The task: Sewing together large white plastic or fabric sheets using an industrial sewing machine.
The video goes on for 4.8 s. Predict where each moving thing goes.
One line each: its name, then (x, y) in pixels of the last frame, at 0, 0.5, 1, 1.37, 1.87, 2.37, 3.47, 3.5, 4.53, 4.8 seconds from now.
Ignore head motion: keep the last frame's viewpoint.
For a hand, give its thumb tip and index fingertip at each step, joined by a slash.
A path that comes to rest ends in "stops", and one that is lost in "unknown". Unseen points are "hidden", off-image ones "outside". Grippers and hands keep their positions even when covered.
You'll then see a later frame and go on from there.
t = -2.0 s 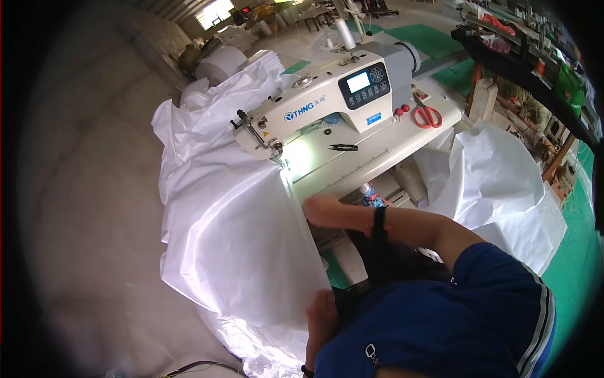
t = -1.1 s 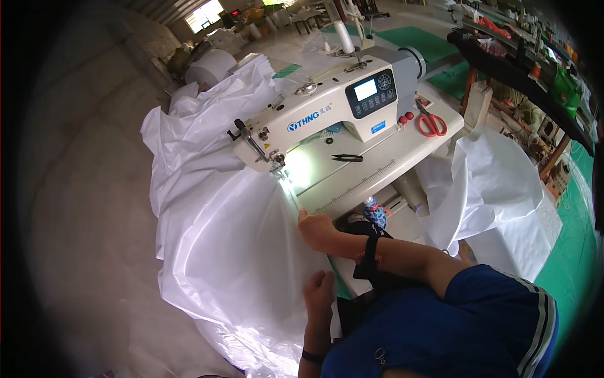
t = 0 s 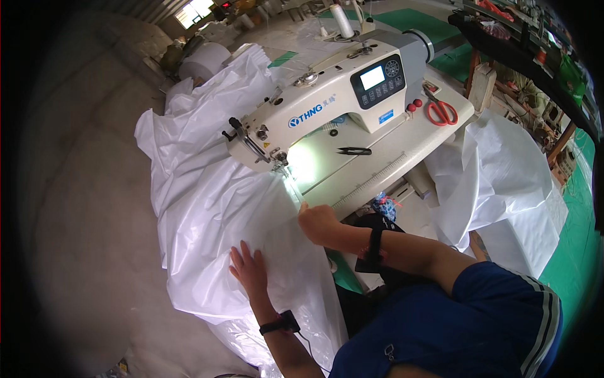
large white plastic sheet with clear liner: (236, 232) (235, 222) (236, 217) (237, 219) (234, 241) (220, 202) (222, 221) (223, 220) (234, 247) (233, 252)
left hand: (258, 254)/(241, 244) (246, 227)/(236, 217) (246, 224)/(236, 214) (248, 226)/(237, 219) (242, 258)/(230, 251) (212, 230)/(207, 215) (240, 253)/(228, 248) (238, 252)/(226, 247) (170, 357)/(158, 357) (231, 255)/(225, 234)
right hand: (316, 227)/(308, 204) (300, 197)/(299, 194) (299, 193)/(300, 193) (299, 190)/(298, 184) (325, 264)/(325, 266) (269, 253)/(269, 254) (318, 298)/(323, 299) (317, 302)/(323, 303) (336, 298)/(337, 297) (332, 305)/(333, 305)

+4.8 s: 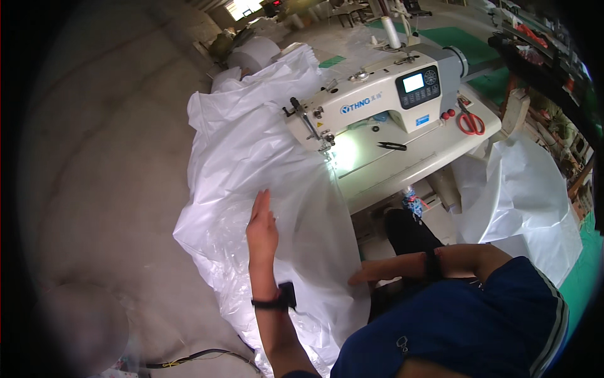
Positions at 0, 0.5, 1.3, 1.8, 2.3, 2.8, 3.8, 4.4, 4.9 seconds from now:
large white plastic sheet with clear liner: (269, 217) (272, 220) (269, 225) (266, 220) (275, 208) (274, 202) (277, 205) stops
left hand: (269, 216)/(268, 194) (177, 324)/(178, 319) (239, 316)/(232, 309) (173, 351)/(171, 346) (291, 249)/(277, 236) (266, 248)/(254, 236) (288, 231)/(286, 231) (363, 233)/(360, 235) (297, 237)/(286, 231)
right hand: (350, 282)/(350, 285) (357, 283)/(352, 281) (353, 265)/(351, 272) (303, 191)/(307, 196) (362, 238)/(356, 245) (338, 259)/(337, 261) (359, 240)/(354, 246) (355, 217)/(358, 219) (362, 233)/(356, 208)

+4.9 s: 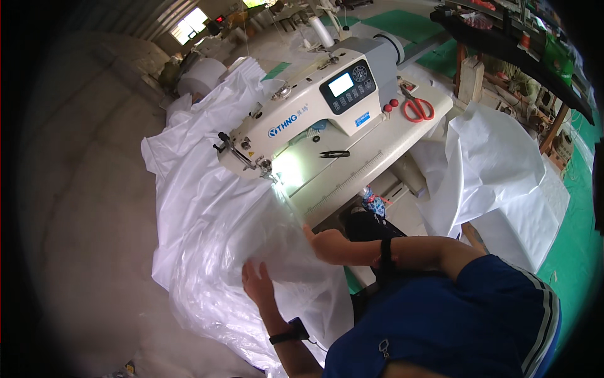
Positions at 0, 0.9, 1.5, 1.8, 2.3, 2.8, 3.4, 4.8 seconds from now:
large white plastic sheet with clear liner: (236, 236) (230, 223) (237, 238) (244, 245) (245, 242) (246, 250) (251, 254) (258, 257)
left hand: (261, 264)/(251, 260) (233, 233)/(226, 228) (295, 258)/(289, 253) (299, 264)/(289, 260) (358, 304)/(358, 301) (323, 303)/(327, 308) (366, 304)/(361, 290) (390, 292)/(394, 282)
right hand: (323, 249)/(311, 225) (294, 208)/(289, 195) (350, 272)/(352, 272) (353, 277)/(351, 282) (354, 271)/(349, 273) (358, 268)/(351, 268) (351, 264)/(351, 269) (362, 264)/(364, 272)

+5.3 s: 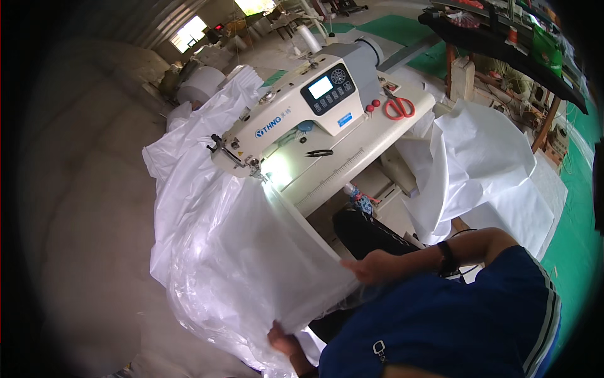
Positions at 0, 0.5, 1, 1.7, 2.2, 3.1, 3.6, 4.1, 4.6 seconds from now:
large white plastic sheet with clear liner: (226, 236) (217, 234) (215, 226) (209, 216) (205, 213) (206, 212) (205, 211) (206, 213) (207, 217)
left hand: (282, 328)/(275, 319) (224, 328)/(213, 320) (223, 296)/(213, 282) (217, 253)/(213, 251) (193, 260)/(188, 253) (267, 202)/(267, 200) (268, 196)/(268, 193) (268, 192)/(267, 193) (266, 197)/(269, 188)
right hand: (361, 275)/(343, 261) (326, 270)/(313, 255) (308, 244)/(302, 229) (284, 206)/(284, 202) (277, 194)/(278, 191) (283, 192)/(278, 192) (273, 190)/(276, 189) (271, 188)/(276, 187) (279, 188)/(278, 186)

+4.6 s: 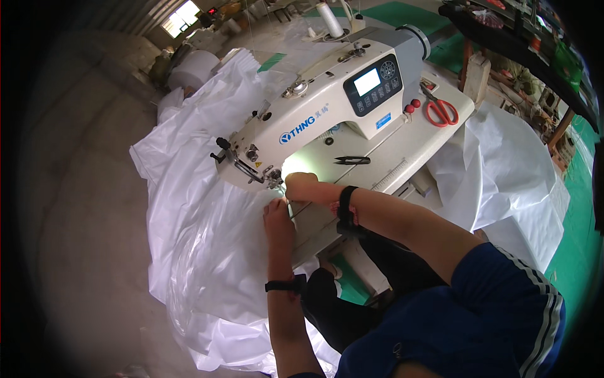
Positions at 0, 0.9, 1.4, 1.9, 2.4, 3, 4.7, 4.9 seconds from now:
large white plastic sheet with clear liner: (212, 236) (211, 233) (209, 232) (203, 238) (229, 260) (231, 243) (252, 298) (251, 297)
left hand: (283, 210)/(287, 199) (279, 206)/(282, 195) (269, 211)/(264, 201) (213, 266)/(213, 264) (347, 325)/(336, 306) (240, 252)/(226, 248) (332, 315)/(317, 308) (342, 330)/(345, 329)
right hand: (299, 199)/(297, 195) (301, 201)/(296, 196) (300, 198)/(294, 194) (300, 208)/(290, 202) (347, 271)/(344, 271) (361, 280)/(353, 270) (322, 289)/(327, 291) (320, 285)/(323, 288)

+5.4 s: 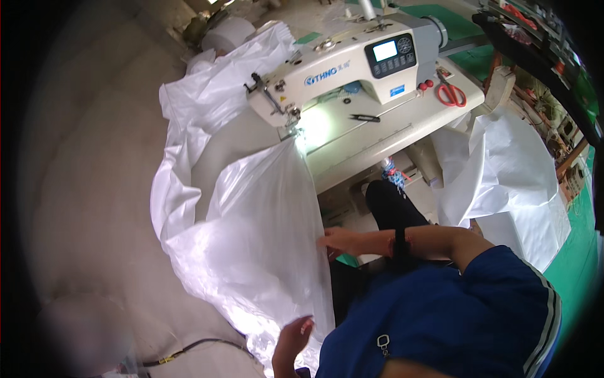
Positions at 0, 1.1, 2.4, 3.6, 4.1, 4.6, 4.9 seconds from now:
large white plastic sheet with clear liner: (245, 227) (247, 199) (245, 186) (251, 189) (250, 192) (250, 190) (246, 187)
left hand: (312, 325)/(310, 317) (329, 209)/(329, 211) (244, 194)/(233, 187) (253, 198)/(243, 194) (320, 208)/(316, 207) (330, 221)/(328, 221) (262, 228)/(248, 223)
right hand: (315, 240)/(313, 245) (318, 181)/(324, 173) (307, 161)/(307, 151) (346, 225)/(346, 230) (331, 201)/(334, 206) (331, 190)/(330, 181) (328, 192)/(321, 171)

